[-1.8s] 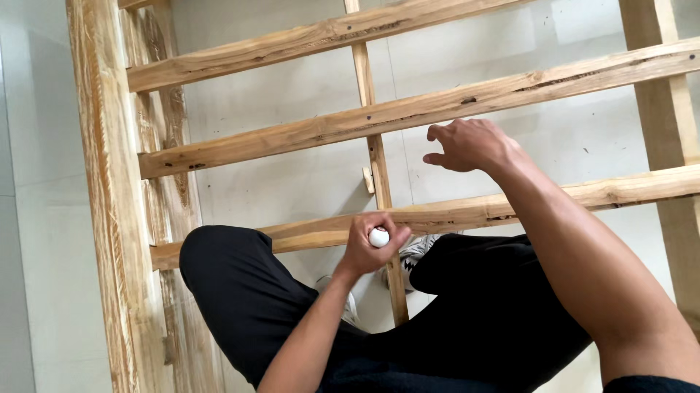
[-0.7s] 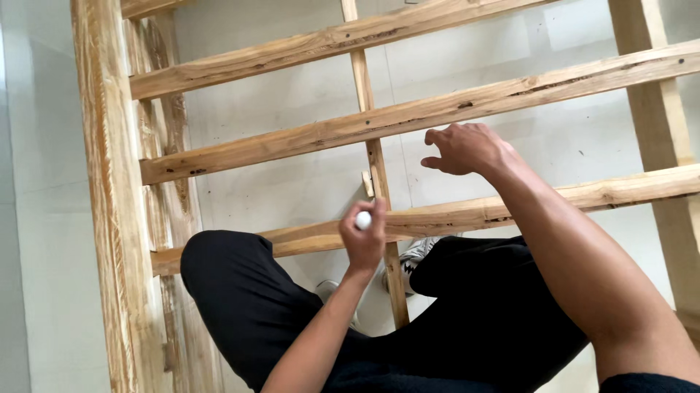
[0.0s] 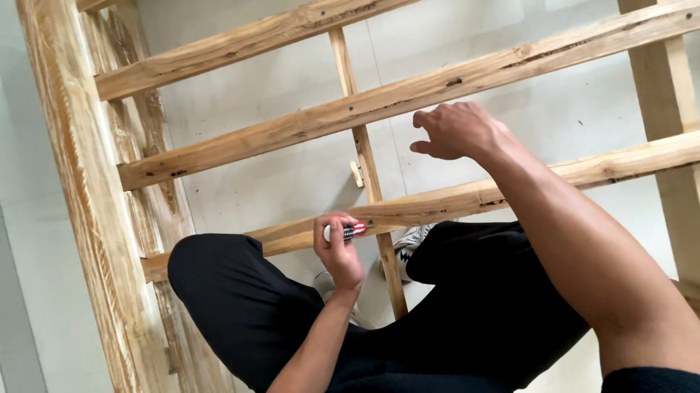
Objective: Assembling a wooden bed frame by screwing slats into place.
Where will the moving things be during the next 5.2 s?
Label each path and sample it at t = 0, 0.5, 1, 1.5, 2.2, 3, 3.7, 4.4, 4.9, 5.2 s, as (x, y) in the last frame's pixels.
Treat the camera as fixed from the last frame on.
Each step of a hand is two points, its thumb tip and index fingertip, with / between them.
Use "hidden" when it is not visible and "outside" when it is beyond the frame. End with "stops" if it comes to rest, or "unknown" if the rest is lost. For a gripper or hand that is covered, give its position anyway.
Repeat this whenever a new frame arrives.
flag-patterned screwdriver: (345, 231) (348, 230) (351, 237) (366, 227) (355, 235) (351, 231) (351, 222) (363, 224) (358, 230) (357, 228)
left hand: (335, 217)/(347, 228) (341, 216)/(351, 227) (354, 223)/(364, 232) (394, 226)/(384, 239) (366, 214)/(374, 236) (352, 211)/(368, 230) (364, 199)/(365, 206) (384, 212)/(378, 237) (345, 209)/(367, 230) (371, 206)/(376, 236)

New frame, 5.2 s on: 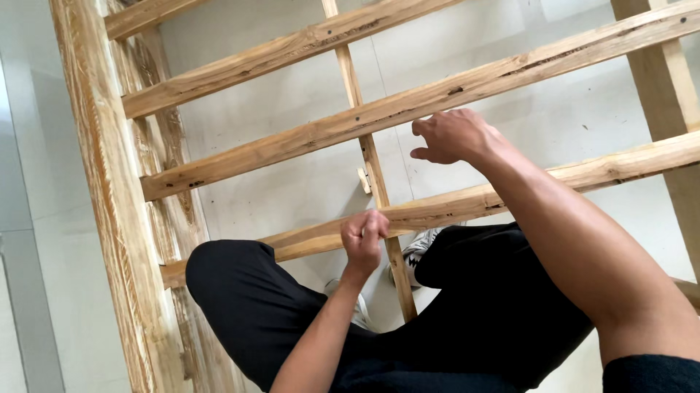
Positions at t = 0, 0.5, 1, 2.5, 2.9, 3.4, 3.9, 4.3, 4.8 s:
flag-patterned screwdriver: (364, 230) (370, 220) (382, 240) (369, 217) (364, 225) (365, 226) (368, 230) (373, 226) (372, 243)
left hand: (377, 209)/(383, 239) (361, 201)/(381, 209) (396, 220)/(393, 249) (386, 208)/(379, 208) (370, 211)/(380, 230) (381, 212)/(381, 212) (382, 215)/(386, 236) (395, 217)/(391, 236) (387, 229)/(389, 250)

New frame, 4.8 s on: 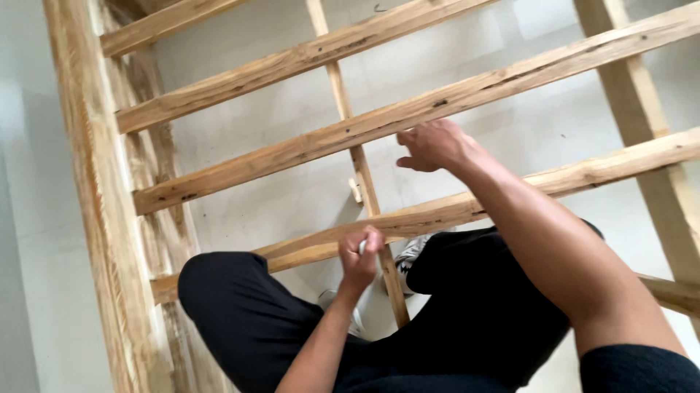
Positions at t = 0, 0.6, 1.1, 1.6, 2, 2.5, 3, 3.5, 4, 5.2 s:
flag-patterned screwdriver: (362, 247) (353, 232) (331, 240) (315, 183) (278, 174) hidden hidden hidden hidden hidden
left hand: (377, 233)/(380, 254) (325, 225)/(343, 235) (308, 223)/(319, 224) (284, 172)/(298, 171) (228, 175)/(257, 184) unknown
right hand: (400, 162)/(402, 144) (385, 177)/(389, 151) (361, 250)/(363, 246) (350, 189)/(345, 185) (323, 151)/(316, 148) unknown

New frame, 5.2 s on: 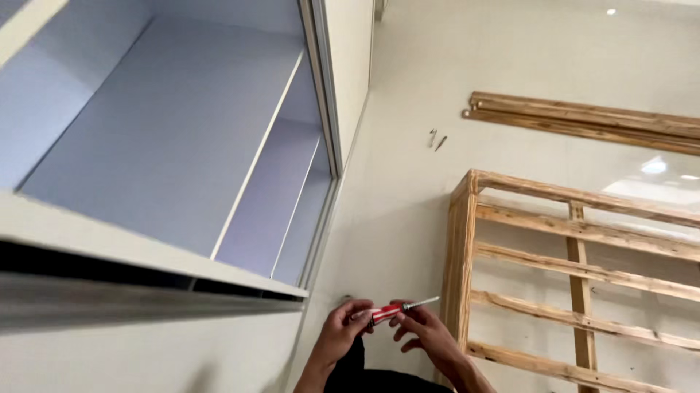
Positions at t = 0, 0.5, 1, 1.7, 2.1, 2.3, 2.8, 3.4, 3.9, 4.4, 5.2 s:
flag-patterned screwdriver: (384, 313) (381, 205) (421, 113) (451, 11) (470, 49) (474, 68) outside outside (532, 24) (518, 38) (504, 85)
small dark screw: hidden hidden hidden hidden hidden hidden outside outside (520, 7) outside (526, 72)
left hand: (370, 311)/(373, 305) (368, 197)/(372, 192) (410, 111)/(411, 111) outside/(451, 2) (474, 30)/(476, 31) (475, 55)/(475, 59) outside outside (520, 7)/(518, 9) outside (524, 71)/(525, 72)
right hand: (399, 314)/(389, 305) (389, 212)/(386, 206) (428, 110)/(422, 113) (463, 11)/(453, 20) (479, 43)/(473, 47) (475, 62)/(471, 65) outside outside (535, 15)/(534, 19) (518, 32)/(514, 37) (521, 84)/(519, 88)

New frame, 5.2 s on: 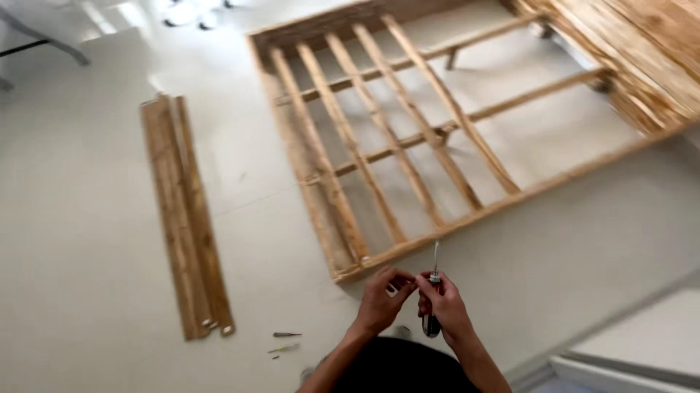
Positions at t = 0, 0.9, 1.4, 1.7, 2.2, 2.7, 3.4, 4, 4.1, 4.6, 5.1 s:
flag-patterned screwdriver: (433, 299) (659, 220) outside outside outside outside outside outside outside outside outside
small dark screw: (416, 279) (656, 193) outside outside outside outside hidden hidden hidden outside hidden
left hand: (415, 283)/(415, 281) (663, 186)/(656, 185) outside outside outside outside outside outside outside outside outside
right hand: (419, 278)/(418, 278) (654, 201)/(653, 201) outside outside outside outside outside outside outside outside outside

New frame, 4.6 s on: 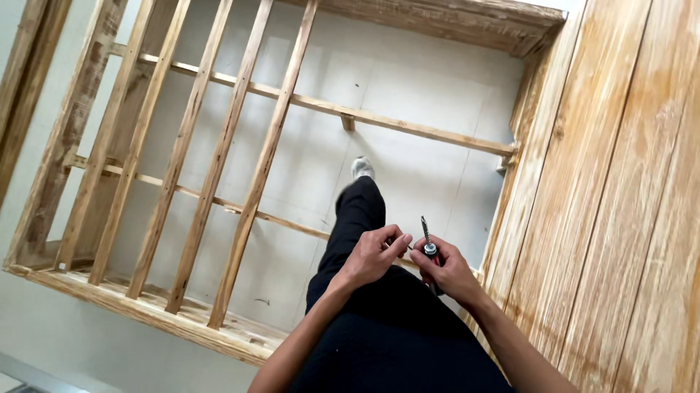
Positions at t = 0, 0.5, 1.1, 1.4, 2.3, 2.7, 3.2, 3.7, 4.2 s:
flag-patterned screwdriver: (432, 265) (407, 106) (347, 22) outside (293, 11) (293, 68) (295, 78) (299, 75) (299, 72)
small dark screw: (410, 247) hidden hidden hidden hidden (260, 89) (268, 91) (276, 93) (283, 95)
left hand: (409, 236)/(404, 250) (388, 87)/(387, 93) (312, 18)/(309, 11) (252, 20)/(247, 16) (244, 50)/(242, 55) (261, 89)/(258, 90) (276, 93)/(273, 93) (283, 94)/(280, 93) (285, 95)/(283, 93)
right hand: (410, 254)/(412, 257) (397, 88)/(397, 98) outside/(328, 15) outside (286, 5)/(281, 4) (287, 65)/(284, 63) (291, 80)/(286, 78) (297, 76)/(291, 75) (296, 73)/(290, 72)

